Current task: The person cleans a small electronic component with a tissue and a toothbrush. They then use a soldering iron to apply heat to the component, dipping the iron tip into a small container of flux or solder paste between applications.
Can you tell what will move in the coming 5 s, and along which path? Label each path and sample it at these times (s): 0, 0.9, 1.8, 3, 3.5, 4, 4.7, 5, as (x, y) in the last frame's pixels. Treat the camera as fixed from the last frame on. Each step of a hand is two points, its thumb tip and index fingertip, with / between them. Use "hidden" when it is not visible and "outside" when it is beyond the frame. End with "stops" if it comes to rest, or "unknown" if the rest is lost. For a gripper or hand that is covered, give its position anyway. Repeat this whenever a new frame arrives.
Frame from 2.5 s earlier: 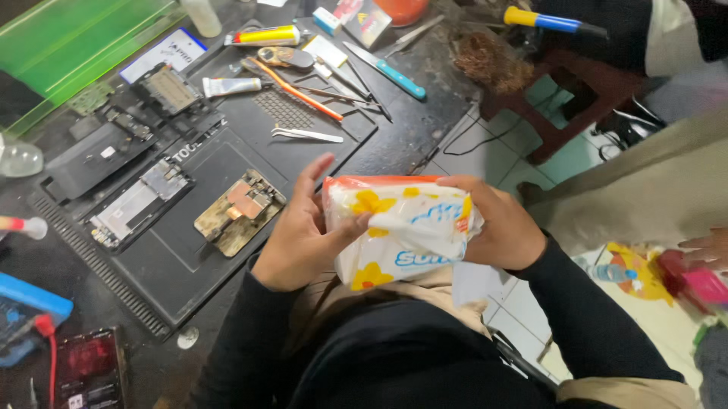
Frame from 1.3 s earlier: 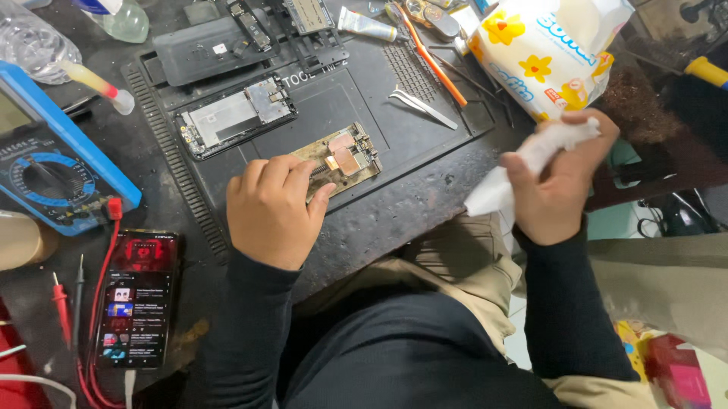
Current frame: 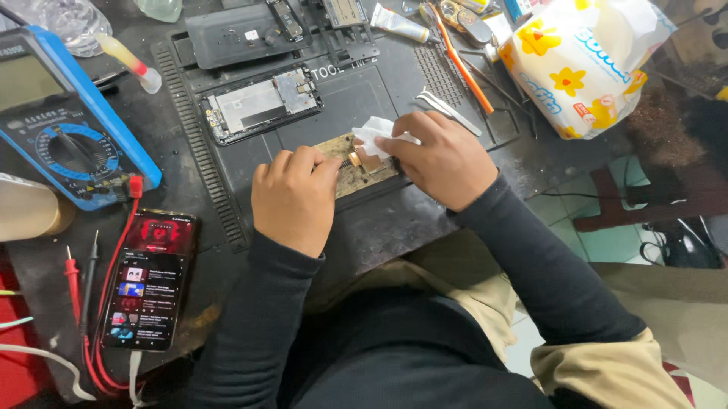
crumpled white tissue: (378, 135) (378, 142) (392, 140) (446, 130) (384, 146) (393, 153) hidden hidden
left hand: (331, 166)/(328, 171) (335, 161)/(330, 170) (334, 160)/(330, 169) (334, 160)/(329, 172) (332, 162)/(330, 175) (334, 164)/(330, 176) (332, 166)/(341, 165) (324, 166)/(334, 166)
right hand: (403, 153)/(387, 147) (393, 147)/(383, 146) (416, 139)/(391, 143) (463, 131)/(445, 117) (394, 144)/(383, 145) (394, 141)/(393, 136) (502, 87)/(494, 64) (481, 42)/(481, 49)

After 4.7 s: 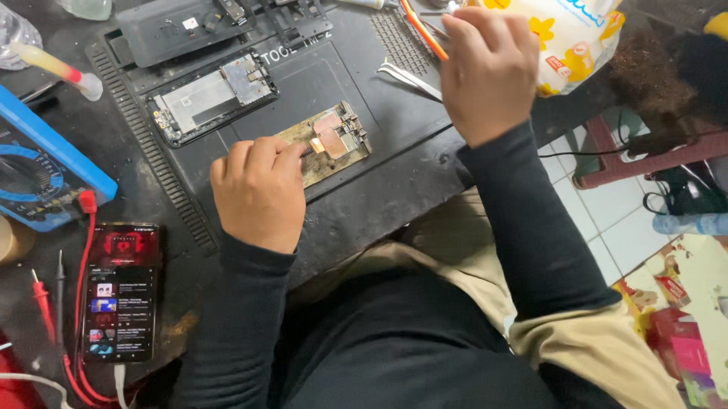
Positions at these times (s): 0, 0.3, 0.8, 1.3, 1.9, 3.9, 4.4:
orange toothbrush: (421, 30) (409, 16) (412, 10) (228, 66) (298, 60) (281, 55) (405, 118)
left hand: (292, 157)/(300, 154) (283, 157)/(291, 156) (293, 139)/(302, 133) (203, 33)/(252, 26) (295, 84)/(308, 52) (278, 64)/(286, 59) (400, 134)/(397, 126)
right hand: (461, 49)/(448, 24) (438, 1)/(439, 8) (416, 12)/(419, 9) outside outside unknown

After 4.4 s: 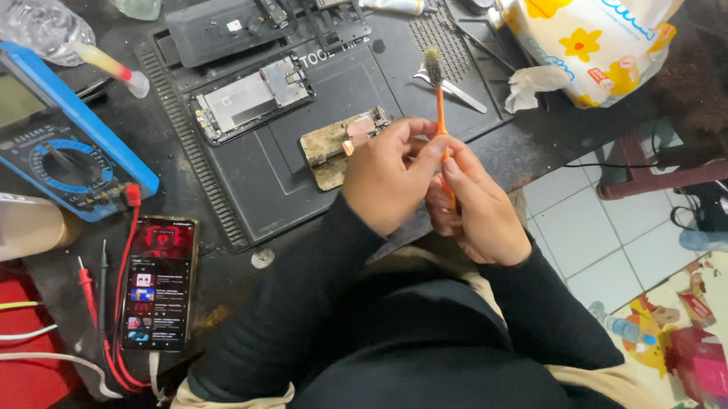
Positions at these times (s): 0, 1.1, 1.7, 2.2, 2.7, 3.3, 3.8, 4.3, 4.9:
orange toothbrush: (441, 127) (418, 156) (430, 116) (431, 129) (420, 131) (438, 126) (432, 129) (434, 127) (451, 47)
curved silver tweezers: (455, 92) (455, 92) (455, 92) (455, 92) (455, 92) (455, 92) (455, 92) (455, 92) (442, 83)
left hand: (437, 143)/(432, 134) (319, 154)/(324, 155) (322, 149)/(317, 157) (323, 146)/(315, 157) (321, 150)/(322, 156) (321, 149)/(321, 156) (323, 149)/(321, 157) (322, 151)/(322, 157) (304, 160)/(325, 151)
right hand: (453, 161)/(433, 132) (445, 172)/(430, 162) (462, 116)/(440, 112) (456, 130)/(442, 122) (456, 134)/(437, 127) (462, 130)/(446, 125) (456, 132)/(442, 128) (460, 130)/(449, 123) (451, 86)/(462, 88)

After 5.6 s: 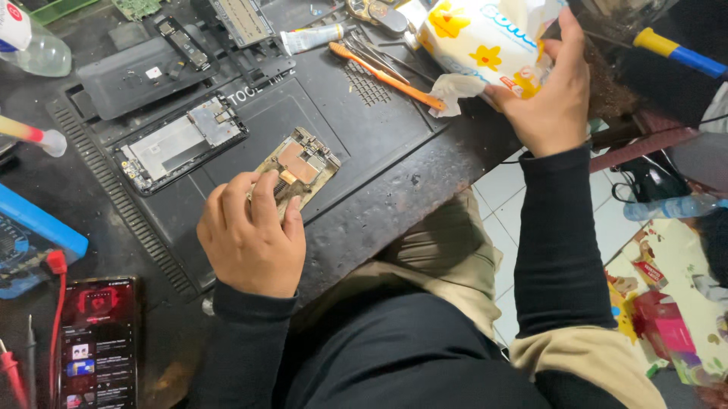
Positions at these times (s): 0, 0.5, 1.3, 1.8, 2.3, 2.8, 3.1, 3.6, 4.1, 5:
white tissue pack with yellow flowers: (491, 43) (541, 43) (530, 26) outside outside stops
orange toothbrush: (387, 77) (387, 77) (387, 77) (387, 77) (387, 77) (387, 77) (387, 77) (387, 77) (387, 77) (361, 66)
left hand: (287, 200)/(270, 177) (346, 238)/(312, 214) (358, 273)/(353, 231) (349, 268)/(349, 237) (372, 272)/(340, 259) (306, 132)/(281, 108) (256, 114)/(240, 157) (255, 105)/(233, 155) (258, 114)/(246, 138) (262, 212)/(256, 199)
right hand: (489, 90)/(570, 11) (559, 83)/(631, 46) (547, 69)/(606, 53) outside unknown

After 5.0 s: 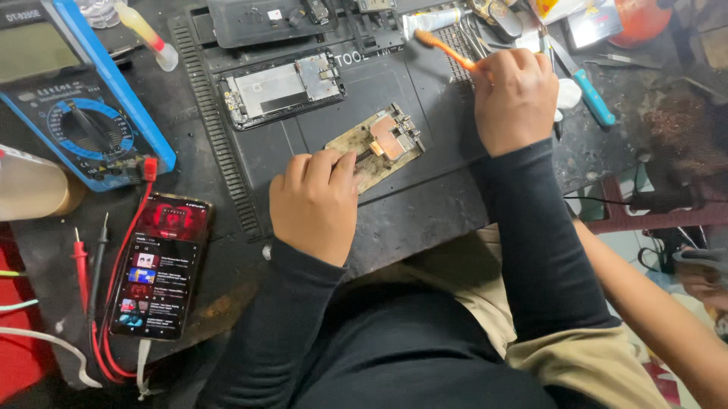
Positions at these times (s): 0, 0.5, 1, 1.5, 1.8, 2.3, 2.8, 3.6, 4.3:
orange toothbrush: (461, 59) (423, 119) (429, 116) (427, 112) (437, 109) (429, 110) (464, 64) (460, 86) (460, 86)
circuit board in metal holder: (375, 149) (353, 156) (349, 156) (348, 156) (349, 157) (351, 155) (359, 153) (390, 148) (385, 147)
left hand: (347, 172)/(350, 157) (307, 170)/(321, 166) (304, 168)/(316, 168) (306, 168)/(317, 169) (307, 169)/(318, 168) (309, 169)/(321, 164) (322, 169)/(334, 160) (362, 164)/(367, 154) (358, 160)/(363, 151)
right hand: (479, 71)/(483, 72) (430, 92)/(448, 116) (443, 86)/(463, 113) (437, 86)/(458, 112) (448, 84)/(470, 108) (442, 83)/(464, 111) (499, 59)/(494, 42) outside outside

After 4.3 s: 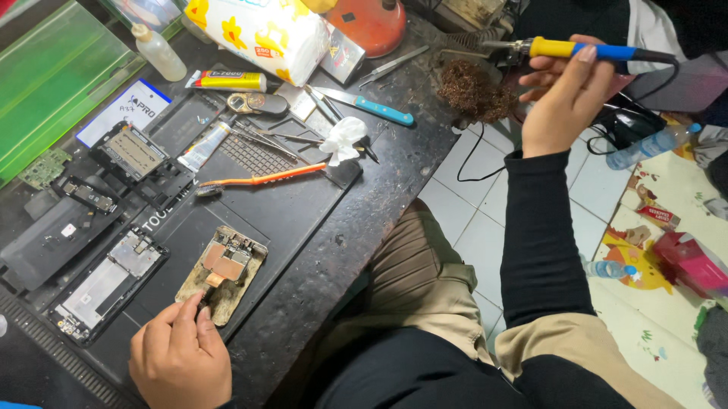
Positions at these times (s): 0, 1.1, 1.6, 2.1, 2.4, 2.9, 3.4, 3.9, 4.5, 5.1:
circuit board in metal holder: (222, 274) (214, 288) (217, 283) (221, 274) (221, 283) (228, 273) (225, 274) (221, 275) (229, 272) (231, 273)
yellow and blue soldering iron: (572, 50) (494, 47) (494, 47) (494, 47) (494, 47) hidden hidden hidden hidden hidden
blue and black soldering iron: hidden hidden hidden hidden (418, 220) (320, 236) stops
right hand: (587, 54)/(570, 41) outside unknown

